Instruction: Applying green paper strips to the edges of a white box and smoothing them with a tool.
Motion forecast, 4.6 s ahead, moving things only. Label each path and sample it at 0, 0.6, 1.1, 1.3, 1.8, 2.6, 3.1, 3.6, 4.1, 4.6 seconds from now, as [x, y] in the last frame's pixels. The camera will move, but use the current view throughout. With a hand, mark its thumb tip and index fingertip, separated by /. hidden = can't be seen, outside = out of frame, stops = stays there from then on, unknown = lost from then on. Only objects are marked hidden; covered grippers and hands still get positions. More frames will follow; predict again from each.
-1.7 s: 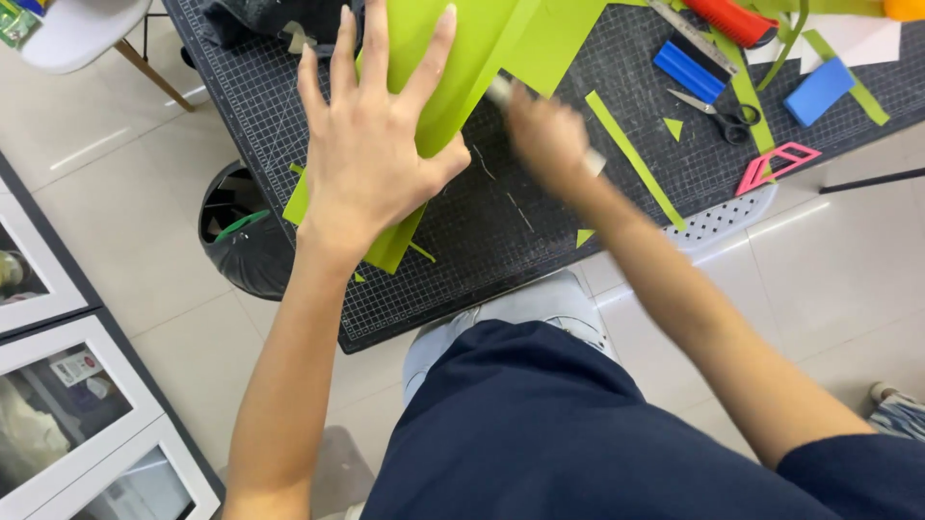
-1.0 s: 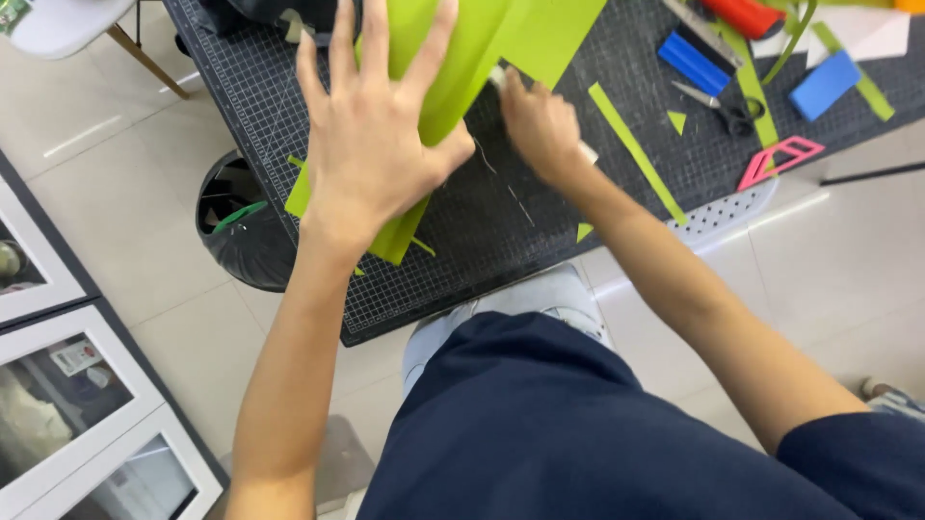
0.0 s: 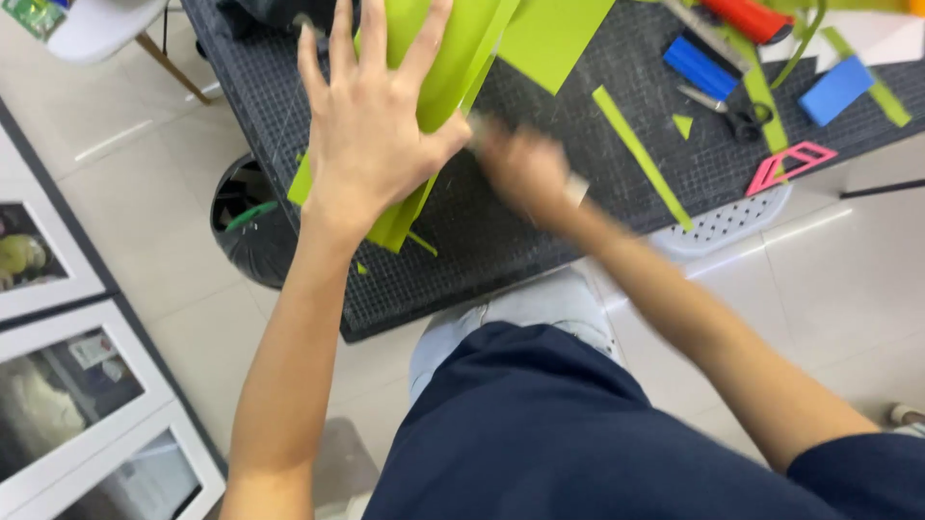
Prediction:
white box covered in green paper: [416, 84] [412, 83] [426, 57] [414, 55] [352, 100] [480, 127] [494, 98] [467, 156] [460, 165] [464, 145]
white bone folder: [526, 157] [501, 195] [499, 186] [476, 225] [666, 83] stops
wooden glue brush: hidden hidden hidden hidden outside outside outside [574, 254] [575, 281] [673, 176]
left hand: [458, 108]/outside [463, 97]/outside [459, 116]/outside [451, 114]/outside [276, 115]/[269, 93] [572, 181]/[583, 171] [580, 243]/[557, 203] [508, 276]/[480, 239] [505, 282]/[481, 241] [510, 274]/[484, 235]
right hand: [492, 147]/[493, 135] [487, 190]/[472, 182] [473, 192]/[444, 171] [456, 225]/[429, 203] [841, 19]/outside outside outside [552, 243]/[542, 239] [542, 257]/[545, 266] [628, 154]/[628, 164]

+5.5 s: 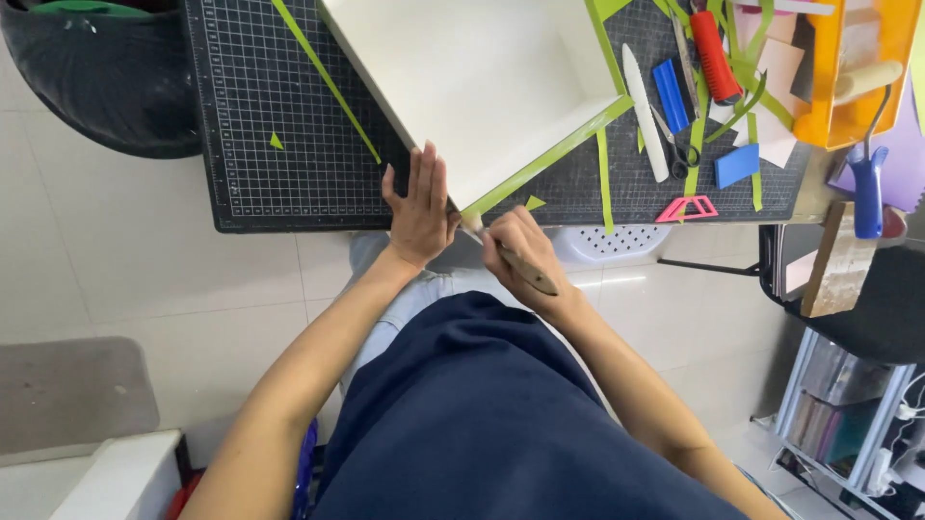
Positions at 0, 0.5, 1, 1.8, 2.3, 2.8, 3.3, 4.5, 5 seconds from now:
white box covered in green paper: [470, 75] [467, 75] [471, 73] [474, 52] [486, 38] [488, 38] [488, 36] [482, 64] [482, 62]
wooden glue brush: [510, 257] [553, 233] [586, 195] [670, 136] [728, 108] [694, 126] [692, 127] [510, 239] [541, 207]
left hand: [462, 215]/[445, 159] [461, 216]/[445, 158] [467, 211]/[444, 157] [478, 209]/[454, 167] [486, 210]/[453, 169] [488, 207]/[455, 167] [488, 208]/[456, 169] [473, 209]/[459, 160] [475, 215]/[453, 157]
right hand: [485, 232]/[491, 242] [529, 204]/[527, 211] [565, 175]/[557, 186] [631, 121]/[624, 134] [693, 90]/[684, 99] [671, 104]/[666, 112] [672, 103]/[666, 110] [491, 221]/[495, 232] [508, 199]/[509, 209]

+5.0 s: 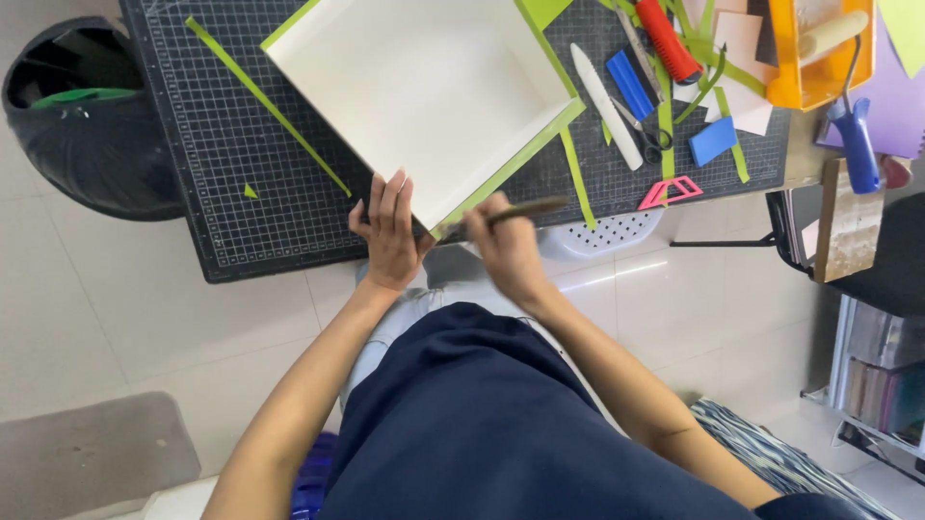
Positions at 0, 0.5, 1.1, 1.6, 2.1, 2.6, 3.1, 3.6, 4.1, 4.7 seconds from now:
white box covered in green paper: [422, 90] [431, 65] [453, 42] [450, 38] [428, 12] [430, 28] [413, 23] [404, 37] [389, 46] [372, 27]
white bone folder: [607, 107] [607, 107] [607, 107] [625, 92] [579, 106] [412, 228] [601, 79] stops
wooden glue brush: [503, 217] [661, 119] [862, 29] [809, 53] stops
left hand: [442, 234]/[411, 182] [448, 233]/[413, 179] [462, 205]/[420, 139] [537, 145]/[593, 62] [529, 121]/[569, 12] [576, 25]/[561, 16] [536, 111]/[558, 8] [535, 113]/[556, 7] [499, 115]/[518, 90] [490, 93]/[488, 99]
right hand: [467, 214]/[471, 224] [628, 95]/[624, 108] [856, 18]/[853, 12] [634, 105]/[643, 74] [593, 127]/[603, 94] [447, 235]/[428, 206] [615, 107]/[624, 74] [559, 108]/[548, 96] [539, 91]/[528, 91] [504, 85]/[500, 89]

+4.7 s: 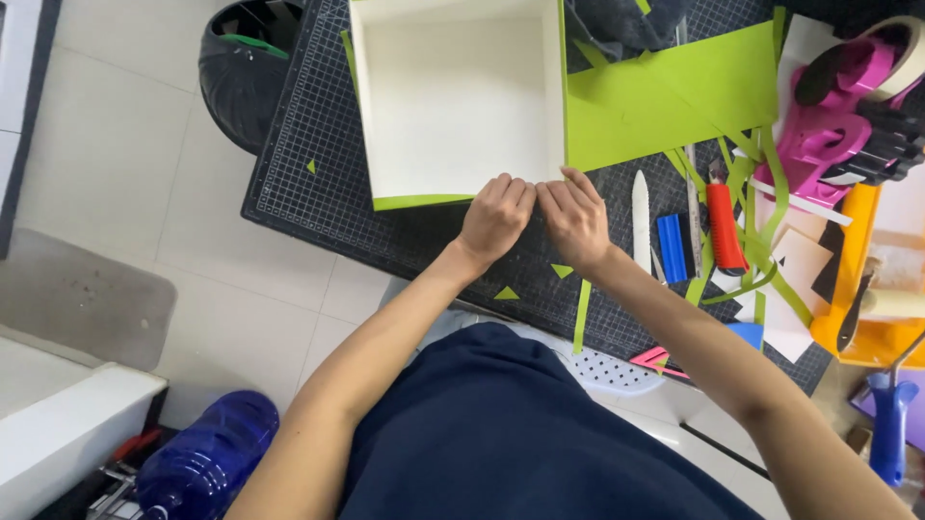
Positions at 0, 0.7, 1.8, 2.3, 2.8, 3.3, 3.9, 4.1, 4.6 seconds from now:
white box covered in green paper: [460, 98] [454, 94] [442, 101] [439, 108] [433, 115] [440, 107] [471, 79] [479, 79] [481, 81]
white bone folder: [642, 227] [642, 227] [642, 227] [628, 182] [418, 198] [412, 192] [627, 130] [600, 137] [618, 138]
left hand: [530, 191]/[526, 194] [450, 200]/[452, 200] [375, 203]/[376, 206] [397, 215]/[392, 228] [412, 234]/[428, 187] [414, 226]/[424, 181] [434, 231]/[451, 178] [486, 208]/[528, 170] [503, 192]/[566, 162]
right hand: [539, 190]/[536, 192] [473, 196]/[474, 201] [557, 212]/[563, 191] [612, 207]/[625, 199] [411, 220]/[440, 192] [409, 223]/[429, 190] [621, 169]/[644, 139] [601, 176]/[596, 156] [594, 177]/[621, 151]

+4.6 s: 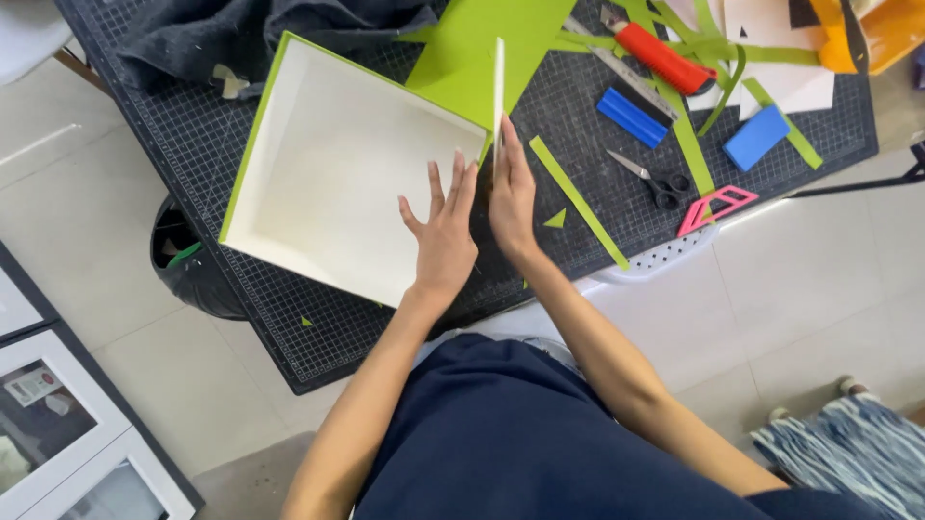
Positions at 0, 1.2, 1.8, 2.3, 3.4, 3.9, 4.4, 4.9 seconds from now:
white box covered in green paper: [354, 170] [305, 245] [330, 255] [325, 251] [318, 251] [316, 254] [317, 243] [312, 244]
white bone folder: [499, 108] [504, 236] [468, 248] [464, 259] [458, 236] [471, 207] [469, 192] [464, 195]
left hand: [453, 227]/[477, 165] [287, 237]/[257, 137] [382, 253]/[342, 186] [379, 262]/[341, 177] [373, 260]/[334, 173] [371, 258]/[331, 172] [372, 251]/[331, 166] [371, 249]/[326, 174]
right hand: [510, 154]/[512, 114] [512, 258]/[506, 220] [454, 241]/[435, 220] [452, 243]/[431, 219] [442, 219]/[430, 191] [453, 190]/[444, 167] [457, 181]/[446, 163] [453, 182]/[447, 166]

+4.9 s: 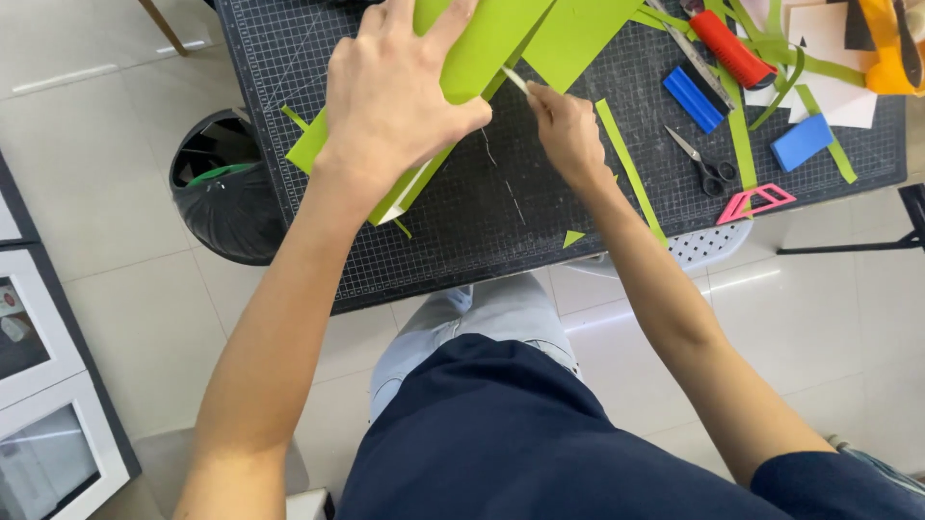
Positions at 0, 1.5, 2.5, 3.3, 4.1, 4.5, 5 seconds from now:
white box covered in green paper: [426, 79] [421, 97] [433, 99] [426, 104] [423, 107] [435, 95] [443, 92]
white bone folder: [546, 110] [518, 178] [484, 226] [471, 234] [470, 232] [515, 179] [540, 123]
left hand: [480, 100]/outside [495, 97]/[458, 48] [491, 91]/[451, 44] [482, 77]/[430, 56] [482, 89]/[432, 47] [485, 96]/[461, 15] [486, 96]/outside
right hand: [534, 101]/[529, 87] [482, 183]/[492, 185] [467, 216]/[457, 203] [449, 231]/[444, 221] [451, 215]/[448, 201] [489, 164]/[496, 163] [520, 109]/[521, 118]

